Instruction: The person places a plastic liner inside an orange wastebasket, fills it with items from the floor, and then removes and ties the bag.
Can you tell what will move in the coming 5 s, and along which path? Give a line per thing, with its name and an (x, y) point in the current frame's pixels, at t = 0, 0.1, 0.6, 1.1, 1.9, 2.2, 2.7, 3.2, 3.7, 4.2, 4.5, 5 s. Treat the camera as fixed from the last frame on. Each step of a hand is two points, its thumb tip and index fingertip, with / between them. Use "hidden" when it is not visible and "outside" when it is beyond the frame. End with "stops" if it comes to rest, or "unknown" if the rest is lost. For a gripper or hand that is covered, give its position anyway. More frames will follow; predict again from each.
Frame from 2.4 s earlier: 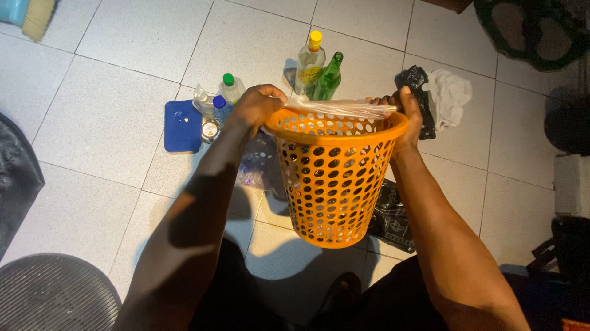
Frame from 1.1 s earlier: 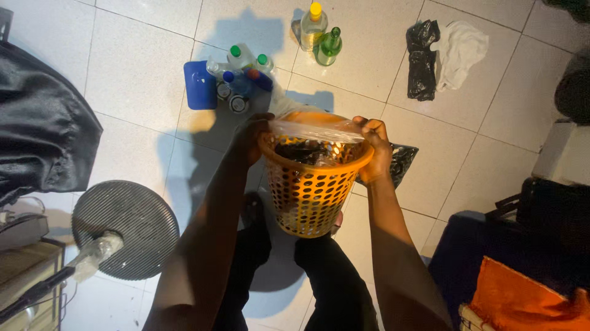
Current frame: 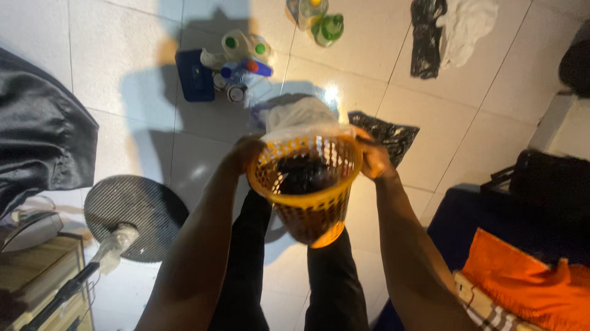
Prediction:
orange perforated wastebasket: (307, 187) (309, 180) (310, 181) (313, 183) (307, 197) (307, 201) (313, 197) (316, 180) (324, 164) (317, 143) (321, 154) (319, 164)
translucent white plastic bag: (302, 120) (300, 115) (306, 118) (300, 115) (298, 120) (299, 123) (299, 120) (302, 114) (309, 102) (304, 80) (299, 84) (295, 88)
crumpled black plastic and wrapper trash: (306, 177) (312, 170) (313, 177) (311, 171) (308, 184) (307, 185) (311, 182) (308, 144) (315, 123) (307, 104) (305, 103) hidden
left hand: (265, 149)/(270, 144) (266, 148)/(271, 144) (270, 149)/(276, 143) (269, 149)/(274, 145) (266, 152)/(268, 153) (270, 149)/(272, 152) (266, 138)/(273, 136) (270, 131)/(275, 121) (276, 106)/(279, 99) (272, 112)/(268, 100) (276, 108)/(274, 101) (272, 106)/(276, 102)
right hand: (357, 143)/(346, 132) (354, 132)/(342, 128) (356, 119)/(341, 116) (359, 149)/(350, 146) (344, 162)/(356, 135) (349, 153)/(345, 141) (360, 144)/(351, 141) (365, 134)/(353, 126) (380, 120)/(371, 107) (364, 85)/(355, 79) (367, 95)/(357, 91) (362, 105)/(352, 102)

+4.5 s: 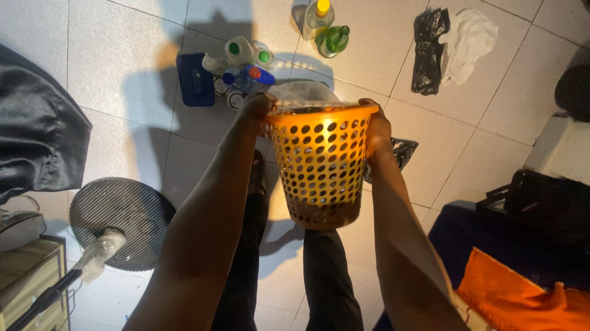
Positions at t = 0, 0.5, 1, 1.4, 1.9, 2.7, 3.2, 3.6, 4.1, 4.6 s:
orange perforated wastebasket: (322, 164) (319, 173) (318, 180) (317, 169) (316, 167) (318, 172) (312, 185) (311, 185) (311, 177) (315, 182)
crumpled black plastic and wrapper trash: (309, 112) hidden hidden hidden hidden (304, 106) (315, 119) (316, 128) (314, 130) (310, 126)
right hand: (370, 109)/(361, 105) (364, 118)/(354, 115) (361, 119)/(352, 119) (358, 122)/(348, 122) (356, 118)/(347, 119) (358, 119)/(348, 121) (357, 129)/(347, 133) (365, 138)/(350, 129) (361, 141)/(351, 128) (356, 126)/(353, 120)

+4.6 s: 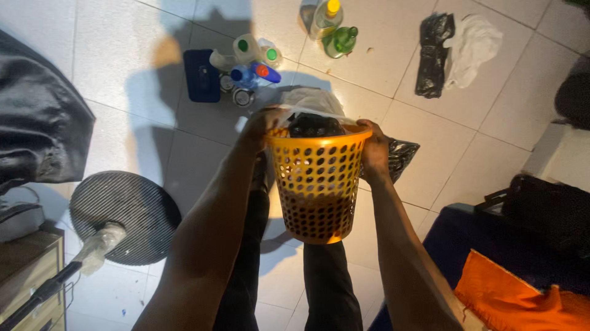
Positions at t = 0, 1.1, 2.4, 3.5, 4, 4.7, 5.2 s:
orange perforated wastebasket: (318, 182) (318, 174) (325, 169) (330, 179) (329, 173) (333, 171) (336, 169)
crumpled black plastic and wrapper trash: (315, 126) (319, 127) (327, 132) (323, 130) (318, 115) (327, 114) (330, 107)
left hand: (286, 114)/(289, 110) (289, 111)/(294, 105) (294, 117)/(296, 105) (297, 114)/(296, 116) (291, 100)/(295, 109) (283, 115)/(289, 105) (283, 114)/(287, 113)
right hand: (361, 128)/(358, 121) (370, 160)/(364, 126) (377, 157)/(367, 117) (365, 120)/(362, 120) (372, 109)/(360, 109) (377, 107)/(364, 110) (384, 102)/(372, 107)

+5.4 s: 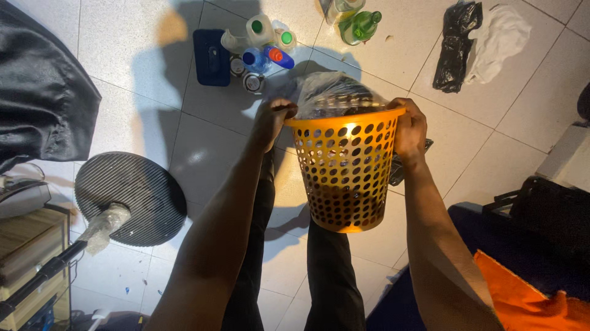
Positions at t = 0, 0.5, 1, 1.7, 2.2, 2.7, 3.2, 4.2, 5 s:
orange perforated wastebasket: (346, 167) (338, 168) (328, 177) (324, 173) (329, 165) (325, 164) (323, 163) (331, 157) (331, 152)
crumpled black plastic and wrapper trash: (345, 104) (342, 106) (334, 113) (335, 110) (342, 95) hidden hidden hidden hidden
left hand: (293, 109)/(295, 108) (281, 109)/(288, 115) (278, 103)/(285, 114) (284, 99)/(286, 109) (282, 102)/(283, 108) (294, 109)/(291, 110) (298, 112)/(293, 108) (304, 113)/(299, 105) (304, 108)/(300, 99)
right hand: (402, 107)/(389, 110) (398, 113)/(384, 112) (386, 130)/(379, 121) (394, 126)/(372, 129) (403, 113)/(374, 115) (383, 110)/(362, 113) (384, 114)/(367, 116) (387, 109)/(368, 119) (387, 109)/(367, 125)

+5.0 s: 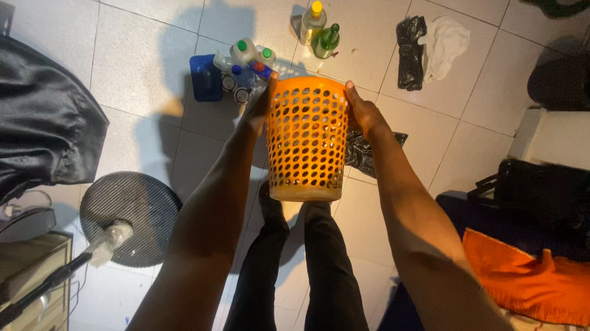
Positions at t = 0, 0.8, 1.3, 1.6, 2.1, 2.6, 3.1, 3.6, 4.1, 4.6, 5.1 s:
orange perforated wastebasket: (307, 138) (310, 149) (310, 149) (304, 136) (307, 131) (305, 136) (305, 139) (303, 159) (303, 145) (360, 134) (384, 58)
translucent white plastic bag: hidden hidden hidden hidden hidden hidden (296, 80) (304, 103) (293, 95) (293, 106) (294, 93)
crumpled black plastic and wrapper trash: hidden hidden hidden hidden hidden hidden hidden (302, 102) (297, 107) (294, 111) (292, 96)
left hand: (277, 98)/(274, 92) (277, 100)/(275, 93) (277, 104)/(277, 95) (276, 102)/(277, 93) (276, 101)/(278, 91) (275, 101)/(277, 90) (272, 104)/(274, 94) (263, 116)/(265, 107) (262, 102)/(264, 101) (246, 99)/(248, 92) (243, 83)/(242, 77)
right hand: (349, 93)/(340, 115) (351, 87)/(343, 111) (352, 85)/(348, 117) (349, 85)/(345, 116) (354, 91)/(343, 111) (352, 98)/(345, 128) (358, 95)/(337, 106) (356, 124)/(342, 134) (341, 164)/(351, 135) (387, 172)/(392, 151) (386, 101)/(401, 97)

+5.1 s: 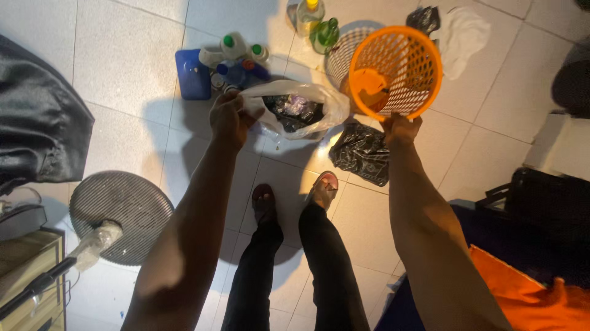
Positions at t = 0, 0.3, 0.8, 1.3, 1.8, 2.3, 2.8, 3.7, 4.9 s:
orange perforated wastebasket: (394, 74) (382, 80) stops
translucent white plastic bag: (295, 109) (300, 104) (289, 103) (300, 99) (285, 103) (281, 120) (288, 127) (281, 140) (275, 125)
crumpled black plastic and wrapper trash: (293, 111) (298, 110) (288, 103) (301, 114) (287, 105) hidden hidden hidden (273, 122)
left hand: (240, 99)/(239, 92) (245, 94)/(241, 91) (233, 109)/(233, 102) (294, 110)/(297, 106) (269, 111)/(262, 92) (277, 138)/(278, 134) (284, 139)/(283, 132) (284, 145)/(278, 169) (272, 146)/(275, 157)
right hand: (394, 110)/(411, 105) (386, 114)/(391, 107) (342, 116)/(339, 117) (313, 124)/(315, 120) (310, 120)/(307, 113) (296, 131)/(299, 134) (327, 159)/(322, 165) (277, 181)/(281, 176) (287, 146)/(288, 146)

